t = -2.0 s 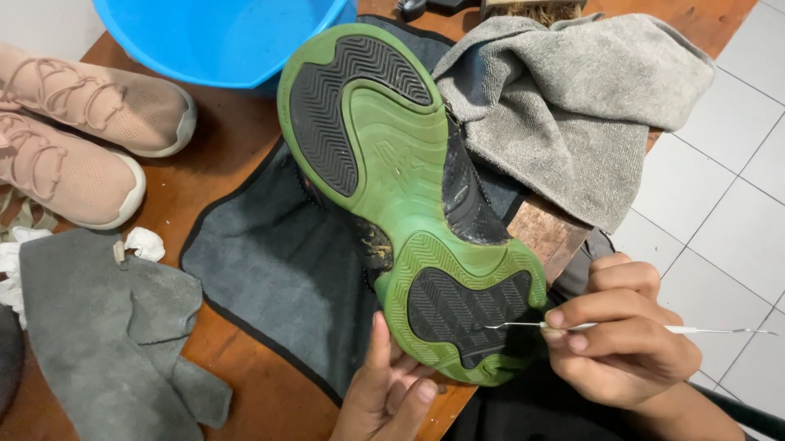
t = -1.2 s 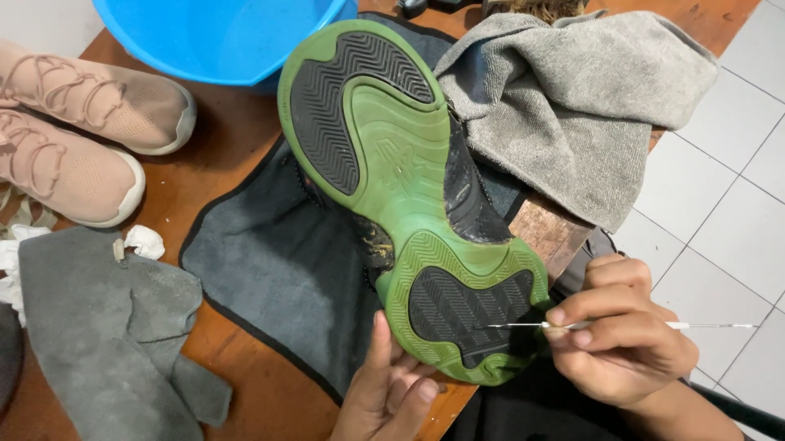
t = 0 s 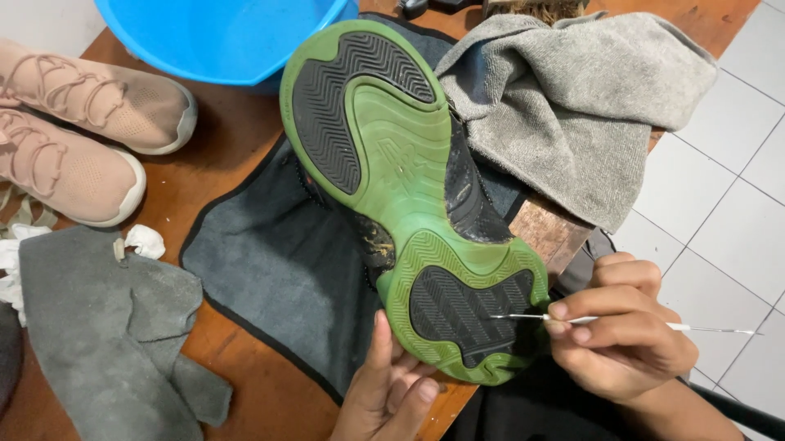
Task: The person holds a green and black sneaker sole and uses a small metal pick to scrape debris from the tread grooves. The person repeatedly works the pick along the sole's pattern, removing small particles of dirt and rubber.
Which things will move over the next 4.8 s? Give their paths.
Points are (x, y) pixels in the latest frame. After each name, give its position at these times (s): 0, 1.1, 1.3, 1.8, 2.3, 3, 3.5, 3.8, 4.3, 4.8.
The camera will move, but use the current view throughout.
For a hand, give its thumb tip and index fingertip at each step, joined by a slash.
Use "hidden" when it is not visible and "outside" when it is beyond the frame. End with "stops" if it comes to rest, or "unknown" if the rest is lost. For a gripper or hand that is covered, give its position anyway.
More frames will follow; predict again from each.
metal pick with white handle: (623, 322) (631, 328) (630, 327) (631, 334) (638, 326) (637, 297) (642, 317) stops
right hand: (552, 328)/(580, 334) (556, 329)/(585, 343) (552, 328)/(579, 342) (552, 331)/(579, 347) (559, 321)/(587, 337) (564, 291)/(576, 285) (561, 301)/(572, 293) (559, 305)/(572, 297) (564, 301)/(577, 291) (564, 296)/(578, 290)

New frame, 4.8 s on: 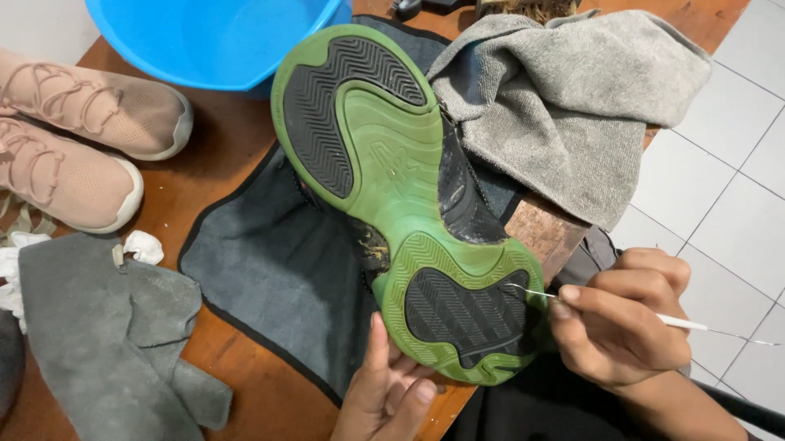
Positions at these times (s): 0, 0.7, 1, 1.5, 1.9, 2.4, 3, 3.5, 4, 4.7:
metal pick with white handle: (640, 314) (638, 324) (635, 320) (641, 330) (640, 331) (647, 331) (646, 321) (646, 315) (646, 297) (635, 288)

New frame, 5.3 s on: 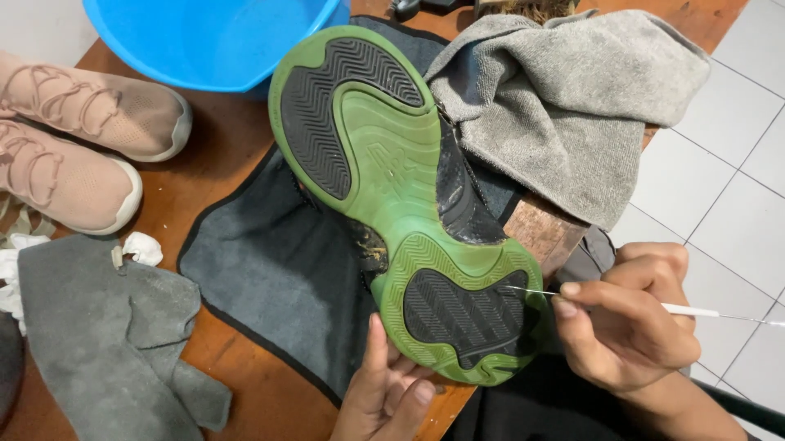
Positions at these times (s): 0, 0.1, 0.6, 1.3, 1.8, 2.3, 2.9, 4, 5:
metal pick with white handle: (645, 306) (646, 303) (661, 255) (670, 269) (665, 276) (656, 290) (666, 301) (685, 286) (640, 307)
right hand: (564, 292)/(575, 283) (565, 292)/(575, 283) (598, 254)/(603, 252) (568, 263)/(577, 261) (597, 290)/(600, 278) (584, 296)/(593, 292) (591, 314)/(599, 319) (624, 291)/(631, 283) (579, 318)/(608, 309)

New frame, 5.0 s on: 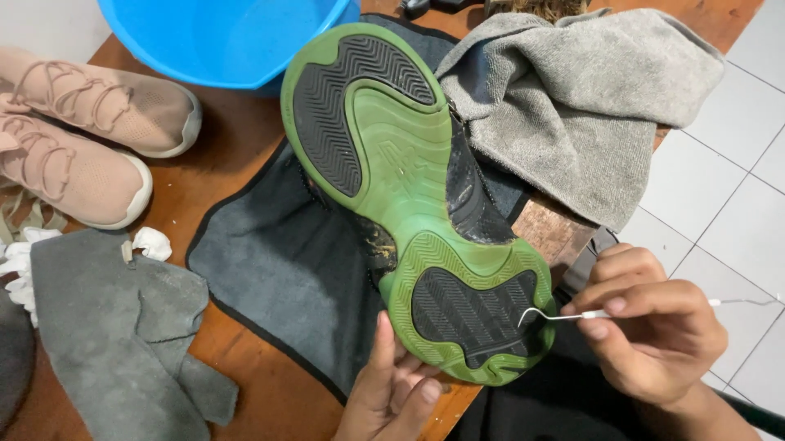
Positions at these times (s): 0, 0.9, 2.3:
metal pick with white handle: (653, 309) (640, 309) outside
light gray terry towel: (580, 104) (580, 104) (707, 25)
right hand: (590, 318)/(620, 310) (561, 337)/(581, 311) outside

